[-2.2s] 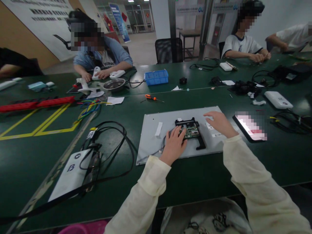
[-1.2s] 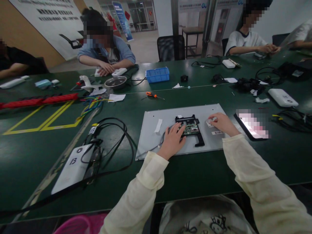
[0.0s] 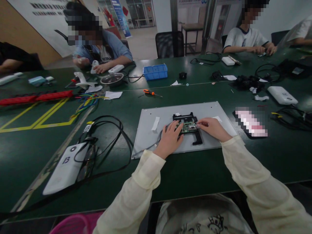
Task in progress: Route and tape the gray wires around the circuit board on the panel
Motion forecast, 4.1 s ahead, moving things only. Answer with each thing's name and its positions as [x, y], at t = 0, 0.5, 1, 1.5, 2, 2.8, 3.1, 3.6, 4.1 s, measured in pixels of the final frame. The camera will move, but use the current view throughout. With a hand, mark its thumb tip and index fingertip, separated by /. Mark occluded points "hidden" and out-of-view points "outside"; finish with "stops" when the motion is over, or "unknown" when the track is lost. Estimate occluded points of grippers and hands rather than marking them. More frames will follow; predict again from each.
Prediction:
long white tape strip: [156, 124] [156, 124] [156, 124] [158, 121] [157, 124] [162, 121] [165, 136] [164, 135] [168, 138]
left hand: [182, 135]/[184, 125] [182, 135]/[184, 125] [158, 120]/[160, 114] [158, 125]/[161, 115] [158, 125]/[161, 117] [156, 120]/[157, 121] [160, 130]/[160, 132] [162, 129]/[162, 127] [167, 136]/[164, 135]
right hand: [198, 125]/[197, 125] [198, 126]/[196, 124] [199, 124]/[196, 125] [197, 127]/[194, 127] [197, 127]/[194, 126] [197, 127]/[191, 122] [179, 148]/[172, 136] [173, 159]/[168, 144] [173, 159]/[168, 145]

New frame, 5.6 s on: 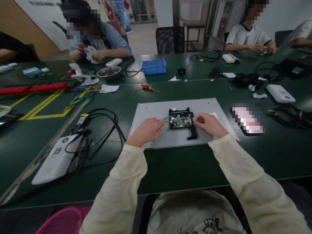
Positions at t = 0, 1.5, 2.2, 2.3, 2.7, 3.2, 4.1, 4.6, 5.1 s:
short white tape strip: [195, 122] [203, 117] stops
left hand: [160, 128]/[161, 129] [174, 109]/[173, 107] [172, 107]/[174, 105] [173, 107]/[174, 105] [170, 102]/[172, 102] [172, 114]/[173, 111] [181, 128]/[180, 118] unknown
right hand: [197, 123]/[196, 122] [187, 129]/[181, 122] [187, 129]/[181, 122] [187, 129]/[181, 122] [187, 128]/[181, 122] [187, 128]/[181, 123] [204, 119]/[202, 116] [206, 116]/[204, 115] [206, 115]/[204, 115]

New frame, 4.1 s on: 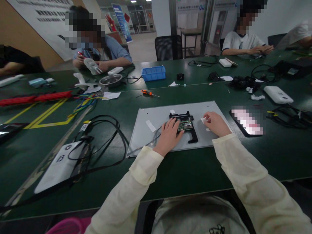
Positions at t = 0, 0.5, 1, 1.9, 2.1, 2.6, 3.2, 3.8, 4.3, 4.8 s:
short white tape strip: [203, 121] [204, 121] [204, 121] hidden hidden hidden hidden [204, 121] [204, 119] [197, 121]
right hand: [205, 122]/[203, 119] [207, 119]/[204, 118] [207, 118]/[204, 118] [174, 113]/[172, 112] [175, 113]/[172, 113] [176, 111]/[177, 112] [175, 115]/[177, 117] [197, 112]/[193, 112] [205, 120]/[201, 116] [199, 119]/[200, 118]

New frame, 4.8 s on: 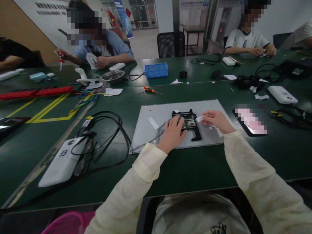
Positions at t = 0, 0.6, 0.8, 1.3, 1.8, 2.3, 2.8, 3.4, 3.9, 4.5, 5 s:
long white tape strip: [153, 123] [153, 123] [153, 123] [153, 123] [153, 123] [153, 123] [154, 122] [158, 121] [163, 130] [165, 133] [165, 133]
left hand: [185, 130]/[185, 119] [192, 132]/[194, 122] [193, 132]/[194, 121] [194, 133]/[199, 125] [194, 133]/[198, 125] [158, 115]/[157, 107] [151, 123]/[153, 115] [151, 115]/[152, 114] [159, 122]/[160, 123] [165, 130]/[164, 131] [164, 132]/[162, 130]
right hand: [202, 117]/[203, 116] [201, 118]/[200, 118] [201, 121]/[199, 120] [200, 122]/[199, 121] [200, 123]/[198, 123] [200, 121]/[197, 121] [198, 122]/[195, 122] [198, 120]/[194, 119] [172, 155]/[165, 139] [170, 157]/[165, 141] [172, 159]/[167, 143]

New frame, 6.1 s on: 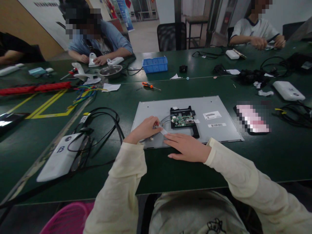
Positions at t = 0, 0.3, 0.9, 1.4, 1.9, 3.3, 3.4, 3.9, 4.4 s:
long white tape strip: [163, 131] [162, 130] [162, 129] [159, 127] [160, 128] [146, 122] stops
short white tape strip: [196, 121] [196, 121] [196, 121] [196, 121] [198, 120] [206, 115] stops
small square white tape piece: [175, 108] [175, 108] [175, 108] [175, 108] [175, 108] [175, 108] [172, 108] [176, 105] [175, 101]
left hand: [161, 129]/[159, 126] [160, 127]/[157, 126] [156, 124]/[156, 125] [153, 119]/[154, 119] [158, 121]/[157, 117] [168, 113]/[170, 110] [173, 110]/[174, 106] [177, 107]/[178, 105] [176, 103]/[178, 102]
right hand: [170, 158]/[164, 143] [170, 158]/[164, 143] [170, 158]/[164, 144] [175, 145]/[169, 136] [200, 117]/[197, 115] [188, 126]/[182, 121] [184, 132]/[178, 127] stops

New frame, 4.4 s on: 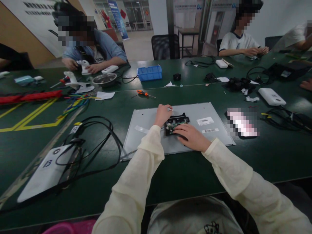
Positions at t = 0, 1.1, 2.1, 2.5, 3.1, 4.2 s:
left hand: [171, 111]/[173, 109] [173, 130]/[169, 120] [176, 133]/[173, 122] [175, 133]/[175, 125] stops
right hand: [179, 138]/[172, 134] [180, 139]/[173, 134] [200, 123]/[196, 120] [207, 120]/[203, 117] [203, 123]/[200, 119] [200, 122]/[198, 122]

